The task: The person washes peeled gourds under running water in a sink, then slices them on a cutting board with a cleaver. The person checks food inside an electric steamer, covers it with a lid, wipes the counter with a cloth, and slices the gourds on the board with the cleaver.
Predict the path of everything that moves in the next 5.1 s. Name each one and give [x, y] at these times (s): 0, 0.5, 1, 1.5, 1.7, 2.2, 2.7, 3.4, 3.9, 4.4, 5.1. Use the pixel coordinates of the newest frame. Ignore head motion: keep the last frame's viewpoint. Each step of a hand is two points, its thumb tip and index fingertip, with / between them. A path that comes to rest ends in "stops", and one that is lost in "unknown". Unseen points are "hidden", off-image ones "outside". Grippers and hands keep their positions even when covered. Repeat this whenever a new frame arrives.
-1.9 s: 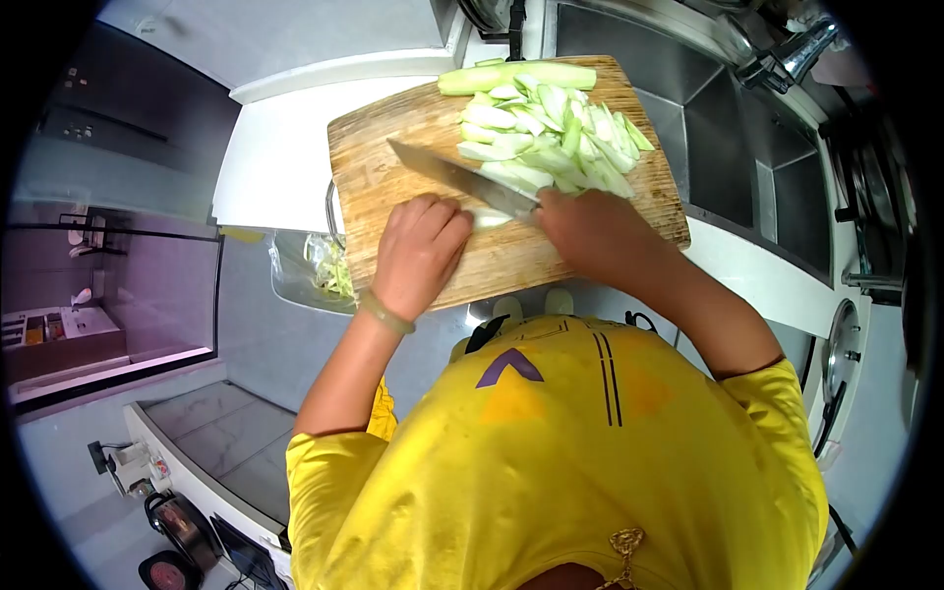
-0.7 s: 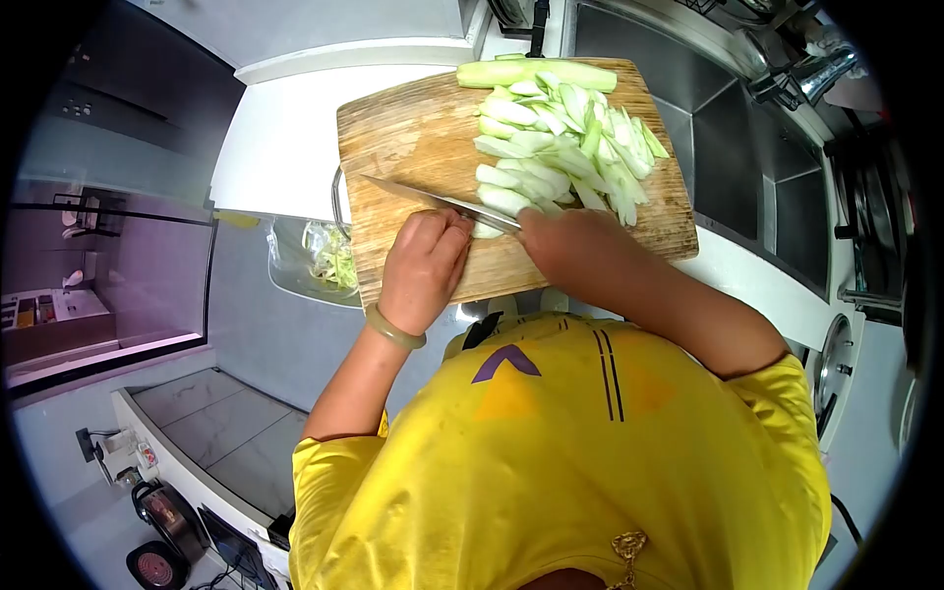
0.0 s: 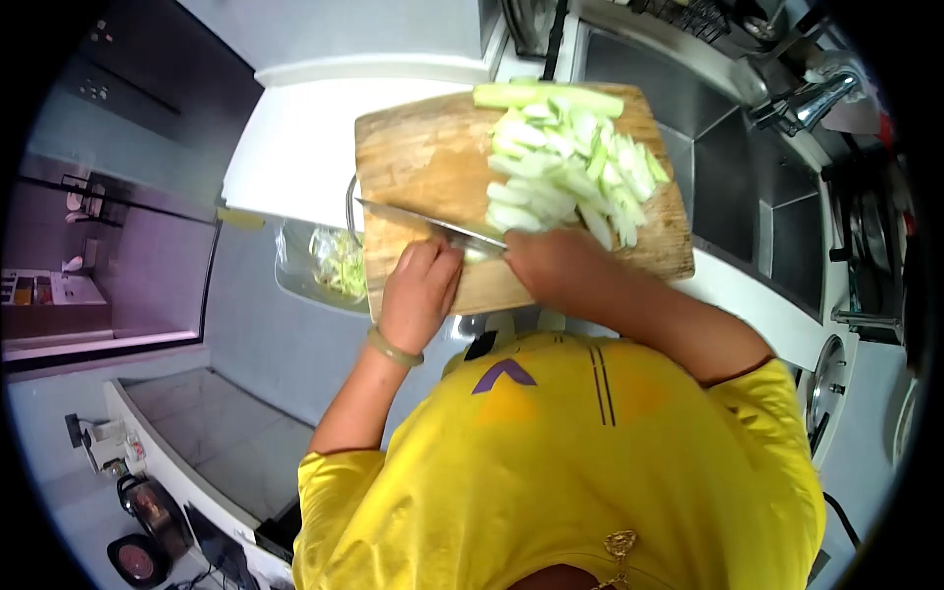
steel cleaver: [435, 227] [429, 228] [445, 195] [458, 213] [438, 231] [466, 273] [510, 279] [503, 168] [506, 211] [491, 220] [508, 202]
long peeled gourd: [549, 97] [549, 97] [549, 97] [549, 97] [549, 97] [549, 97] [570, 95] [455, 217] [455, 234] [461, 250] [486, 244]
left hand: [460, 267]/[459, 255] [454, 280]/[452, 275] [472, 258]/[473, 249] [401, 99]/[403, 96] [441, 50]/[445, 33] [645, 41]/[636, 39] [576, 103]/[575, 82] [474, 236]/[486, 201] [507, 254]/[517, 230] [495, 271]/[510, 239] [506, 257]/[520, 229]
right hand: [518, 268]/[531, 262] [501, 258]/[513, 253] [516, 245]/[520, 248] [547, 261]/[551, 252] [511, 271]/[508, 265] [544, 302]/[544, 288] [565, 305]/[575, 288] [585, 211]/[584, 209] [595, 259]/[599, 246] [569, 264]/[577, 258] [587, 251]/[591, 246]

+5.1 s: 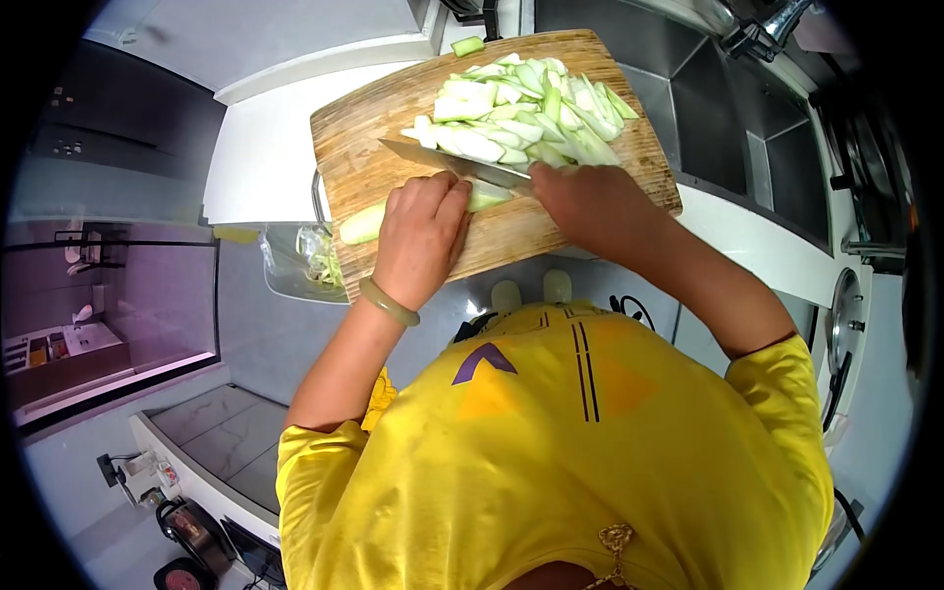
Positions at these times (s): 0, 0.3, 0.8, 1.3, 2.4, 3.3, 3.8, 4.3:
steel cleaver: [454, 164] [441, 180] [453, 176] [496, 157] [489, 203] [462, 181] [494, 202] [501, 157]
long peeled gourd: [425, 208] [424, 221] [422, 220] [411, 168] [411, 168] [411, 168] [374, 151] [432, 193]
small green gourd chunk: [468, 46] [468, 46] [468, 46] [472, 45] [454, 217] [468, 207] hidden hidden
left hand: [464, 219]/[470, 188] [465, 232]/[472, 208] [437, 229]/[452, 193] [471, 48]/[467, 30] [448, 237]/[446, 218] [453, 225]/[449, 209] [366, 182]/[364, 144] [444, 212]/[453, 170]
right hand: [547, 199]/[552, 193] [533, 208]/[541, 202] [535, 206]/[550, 204] [563, 194]/[577, 193] [589, 206]/[588, 191] [556, 199]/[568, 194] [584, 212]/[593, 200] [583, 176]/[591, 173]

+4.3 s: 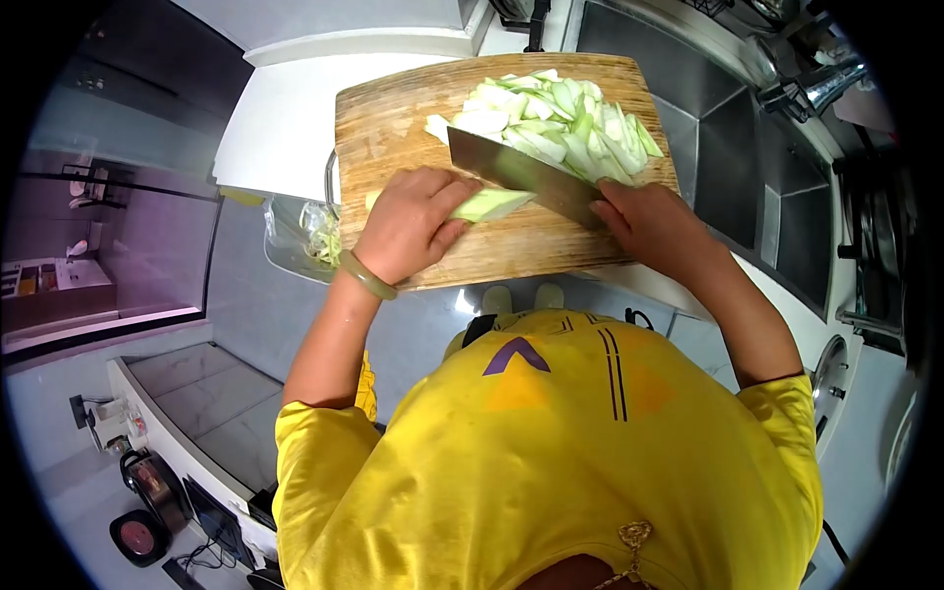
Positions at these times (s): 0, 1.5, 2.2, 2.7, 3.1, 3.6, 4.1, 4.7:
steel cleaver: [522, 174] [488, 158] [475, 176] [481, 182] [470, 185] [491, 160] [481, 176] [473, 185]
long peeled gourd: [450, 204] [463, 188] [461, 202] [452, 212] [450, 212] [466, 187] [460, 198] [449, 208]
left hand: [456, 218]/[473, 179] [478, 217]/[495, 189] [481, 232]/[490, 210] [474, 238]/[485, 214] [471, 238]/[483, 215] [473, 216]/[492, 195] [470, 221]/[483, 203] [469, 226]/[474, 200]
right hand: [600, 208]/[608, 206] [565, 210]/[577, 203] [553, 222]/[568, 214] [573, 234]/[582, 229] [561, 236]/[576, 234] [569, 218]/[586, 215] [563, 226]/[571, 229] [554, 236]/[569, 234]

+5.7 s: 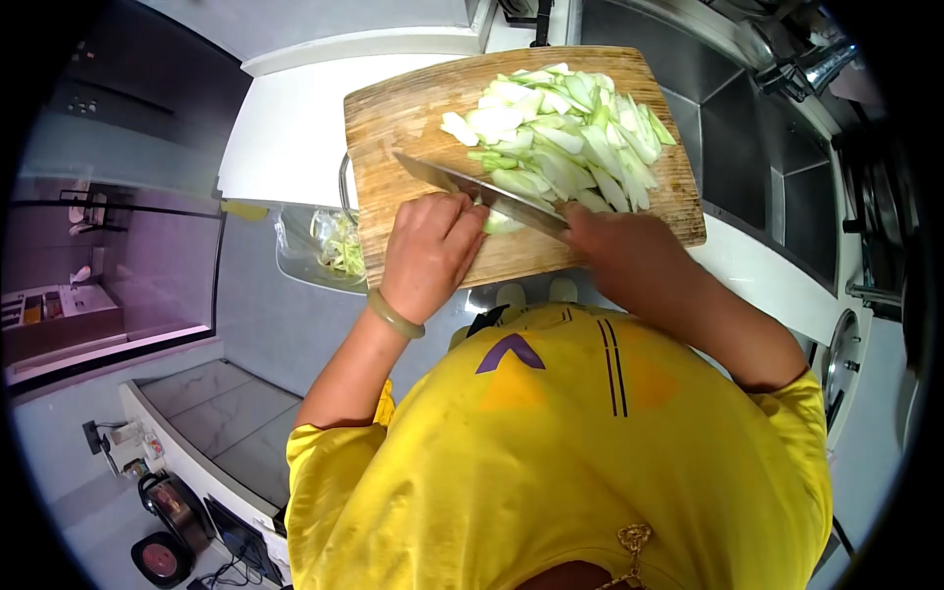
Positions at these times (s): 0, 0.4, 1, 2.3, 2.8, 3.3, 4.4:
steel cleaver: [481, 193] [494, 166] [461, 186] [444, 199] [450, 204] [435, 226] [516, 154]
long peeled gourd: [481, 220] [490, 205] [479, 214] [473, 228] [459, 237] [452, 241] hidden
left hand: [478, 237]/[484, 210] [480, 218]/[494, 194] [474, 235]/[481, 215] [463, 245]/[471, 227] [448, 258]/[454, 240] [448, 257]/[450, 244] [569, 143]/[563, 123]
right hand: [576, 239]/[588, 235] [574, 222]/[589, 218] [549, 225]/[563, 222] [540, 232]/[543, 229] [541, 237]/[557, 230] [528, 253]/[547, 250] [611, 218]/[625, 205]

